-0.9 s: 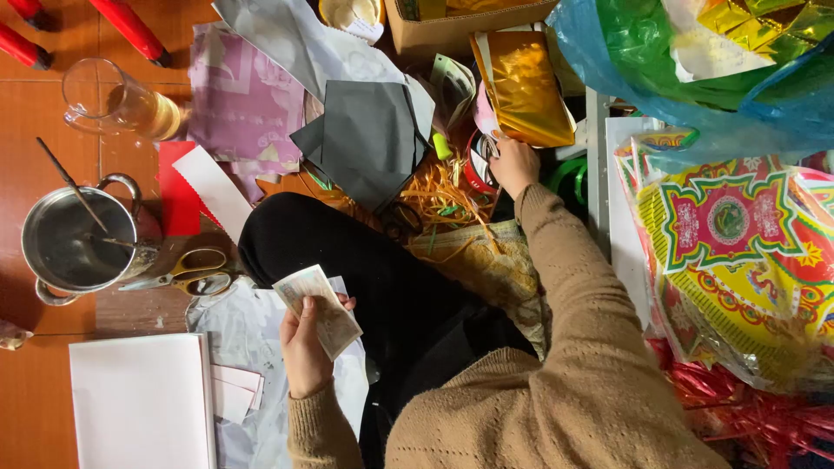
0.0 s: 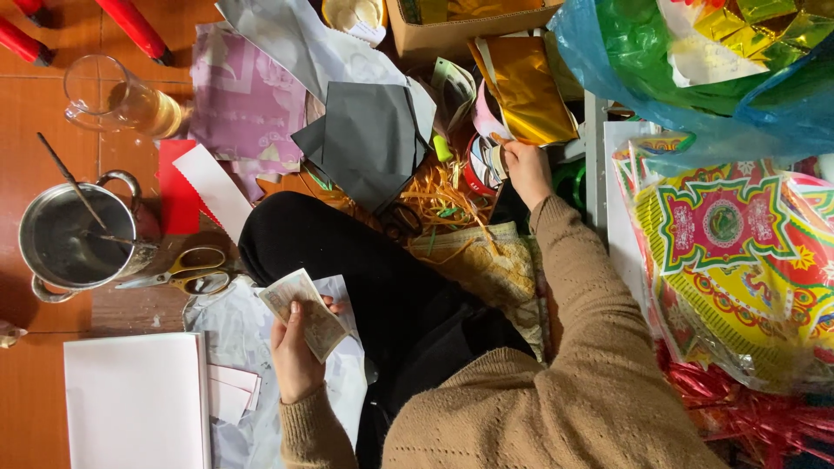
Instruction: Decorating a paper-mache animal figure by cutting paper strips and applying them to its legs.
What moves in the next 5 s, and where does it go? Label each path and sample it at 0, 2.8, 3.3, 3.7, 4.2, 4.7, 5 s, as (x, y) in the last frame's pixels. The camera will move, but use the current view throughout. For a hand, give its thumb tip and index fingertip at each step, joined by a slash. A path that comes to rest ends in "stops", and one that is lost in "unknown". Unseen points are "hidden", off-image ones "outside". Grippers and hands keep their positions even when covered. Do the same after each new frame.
folded stack of white paper: (136, 403) (136, 403) (136, 403) (163, 436) (157, 441) (149, 441) (162, 435)
right hand: (506, 152)/(503, 152) (253, 275)/(251, 275) (206, 322)/(215, 316) (204, 369)/(206, 367) (200, 352)/(204, 352) (171, 337)/(191, 335) (199, 328)/(206, 324)

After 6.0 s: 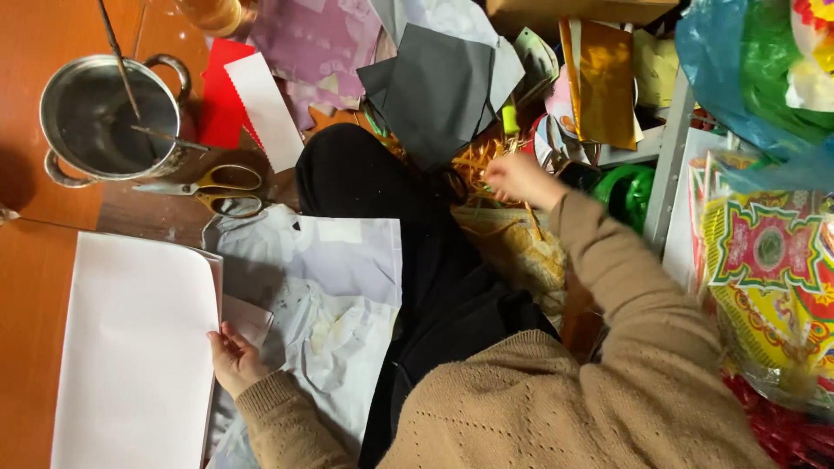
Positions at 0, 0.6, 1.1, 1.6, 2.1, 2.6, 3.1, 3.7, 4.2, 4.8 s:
folded stack of white paper: (139, 352) (130, 367) (137, 374) (131, 383) (134, 383) (137, 379) (126, 383) (117, 384) (139, 368) (136, 377)
black-handled pinking shears: hidden (486, 198) (270, 343) (248, 325) (246, 330) (227, 326) (203, 319) (177, 310) (145, 304) (136, 297)
left hand: (213, 326)/(220, 330) (219, 324)/(209, 323) (210, 328)/(219, 327) (204, 339)/(213, 335) (207, 341)/(215, 338) (212, 332)/(221, 332) (198, 337)/(209, 339) (193, 340)/(208, 344) (223, 325)/(234, 327) (223, 327)/(232, 329)
right hand: (487, 181)/(484, 181) (479, 201)/(461, 174) (256, 364)/(269, 340) (236, 351)/(254, 320) (237, 359)/(249, 336) (210, 356)/(235, 334) (175, 343)/(209, 330) (146, 335)/(178, 320) (119, 338)/(151, 320) (116, 329)/(145, 311)

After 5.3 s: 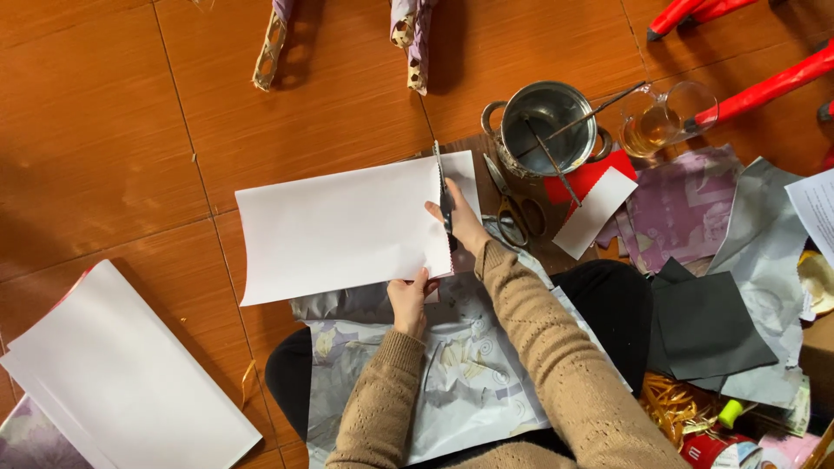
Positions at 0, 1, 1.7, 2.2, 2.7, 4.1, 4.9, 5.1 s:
folded stack of white paper: (348, 228) (344, 216) (355, 215) (355, 218) (354, 217) (361, 216) stops
black-handled pinking shears: (443, 195) (483, 236) (448, 295) (443, 278) (438, 257) (440, 226) (440, 195) (440, 196)
left hand: (426, 265)/(422, 271) (407, 247)/(403, 253) (418, 251)/(414, 256) stops
right hand: (422, 201)/(445, 179) (455, 261)/(473, 228) (427, 304)/(436, 292) (425, 285)/(431, 281) (417, 251)/(429, 261) (412, 222)/(424, 234) (411, 192)/(431, 202) (413, 193)/(433, 204)

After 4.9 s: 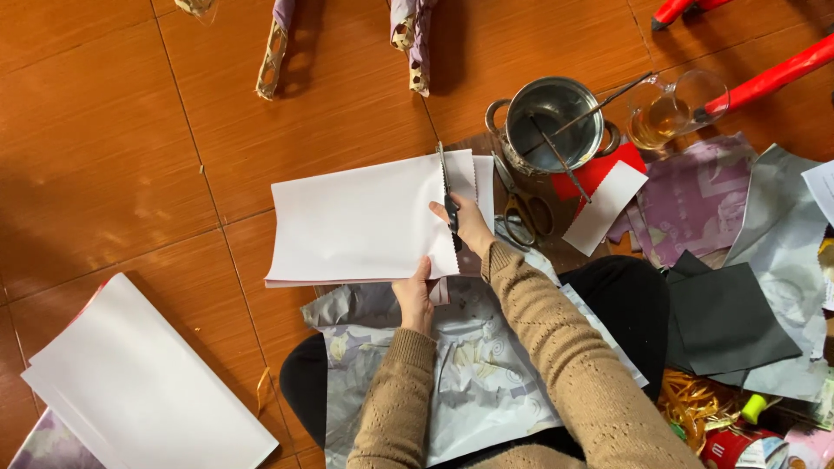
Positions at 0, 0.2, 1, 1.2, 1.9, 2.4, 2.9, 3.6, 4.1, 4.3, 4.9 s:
black-handled pinking shears: (448, 201) (449, 201) (493, 235) (485, 325) (454, 299) (450, 283) (445, 264) (445, 238) (442, 230) (447, 212) (447, 202)
left hand: (430, 252)/(418, 260) (431, 251)/(421, 259) (414, 246)/(408, 258) (414, 247)/(408, 258) (418, 249)/(415, 260) (419, 251)/(415, 261) (421, 255)/(417, 262) (423, 254)/(416, 258) (423, 254)/(415, 258) (429, 257)/(421, 259) (432, 257)/(423, 259)
right hand: (420, 199)/(440, 208) (421, 200)/(441, 210) (471, 247)/(489, 217) (473, 325)/(473, 318) (437, 305)/(443, 302) (433, 288)/(439, 289) (423, 265)/(433, 271) (430, 235)/(436, 242) (420, 230)/(434, 240) (418, 207)/(431, 217) (419, 195)/(438, 206)

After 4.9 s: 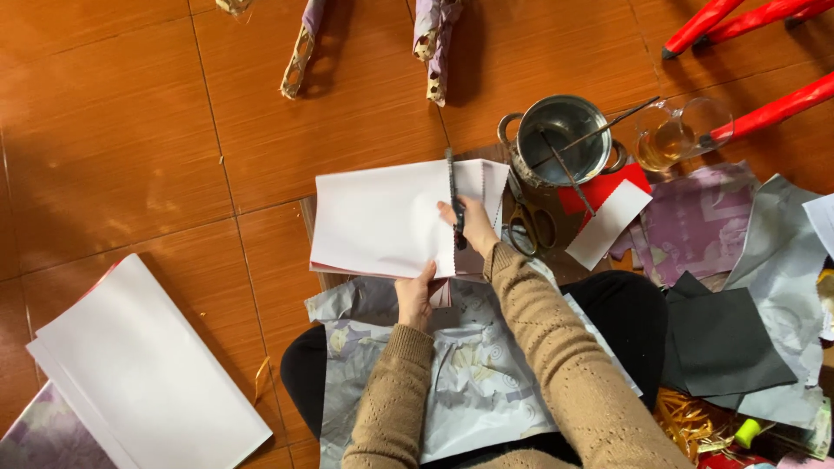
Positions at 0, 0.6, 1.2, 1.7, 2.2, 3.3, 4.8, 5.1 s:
black-handled pinking shears: (456, 206) (462, 227) (472, 325) (448, 292) (442, 277) (442, 238) (445, 211) (448, 207)
left hand: (437, 259)/(429, 261) (416, 246)/(418, 258) (422, 246)/(417, 258) (425, 249)/(421, 262) (426, 252)/(422, 266) (425, 246)/(419, 258) (434, 252)/(424, 257) (436, 253)/(424, 257)
right hand: (430, 198)/(447, 209) (445, 245)/(455, 219) (460, 327)/(465, 331) (432, 303)/(438, 290) (423, 281)/(427, 281) (424, 234)/(428, 241) (418, 204)/(433, 214) (421, 200)/(435, 210)

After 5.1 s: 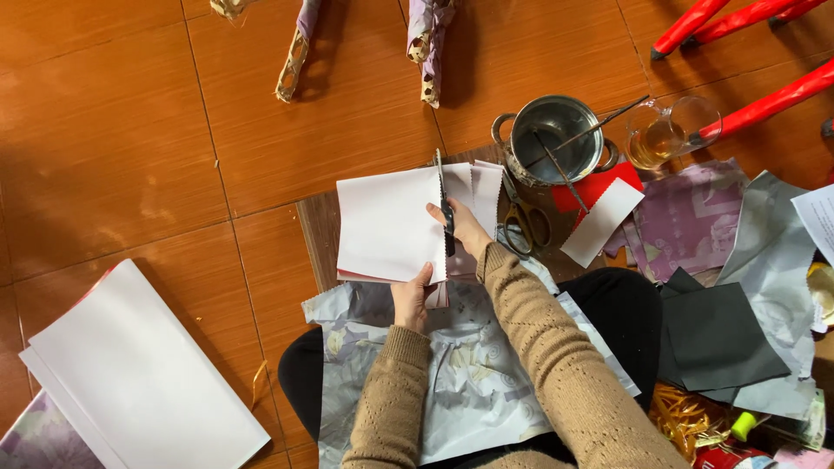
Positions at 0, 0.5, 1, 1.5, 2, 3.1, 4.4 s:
folded stack of white paper: (391, 223) (389, 216) (395, 221) (381, 208) (386, 205) (381, 220) (378, 216)
black-handled pinking shears: (446, 208) (448, 226) (454, 218) (477, 225) (444, 296) (418, 291) (409, 244)
left hand: (434, 254)/(422, 259) (430, 244)/(421, 247) (371, 250)/(349, 242) (384, 256)/(341, 226) (381, 251)/(335, 225) (380, 263)/(338, 227) (370, 254)/(331, 213)
right hand: (418, 201)/(433, 212) (428, 241)/(440, 218) (440, 243)/(446, 209) (459, 249)/(471, 223) (435, 317)/(433, 296) (399, 293)/(412, 302) (391, 242)/(401, 258)

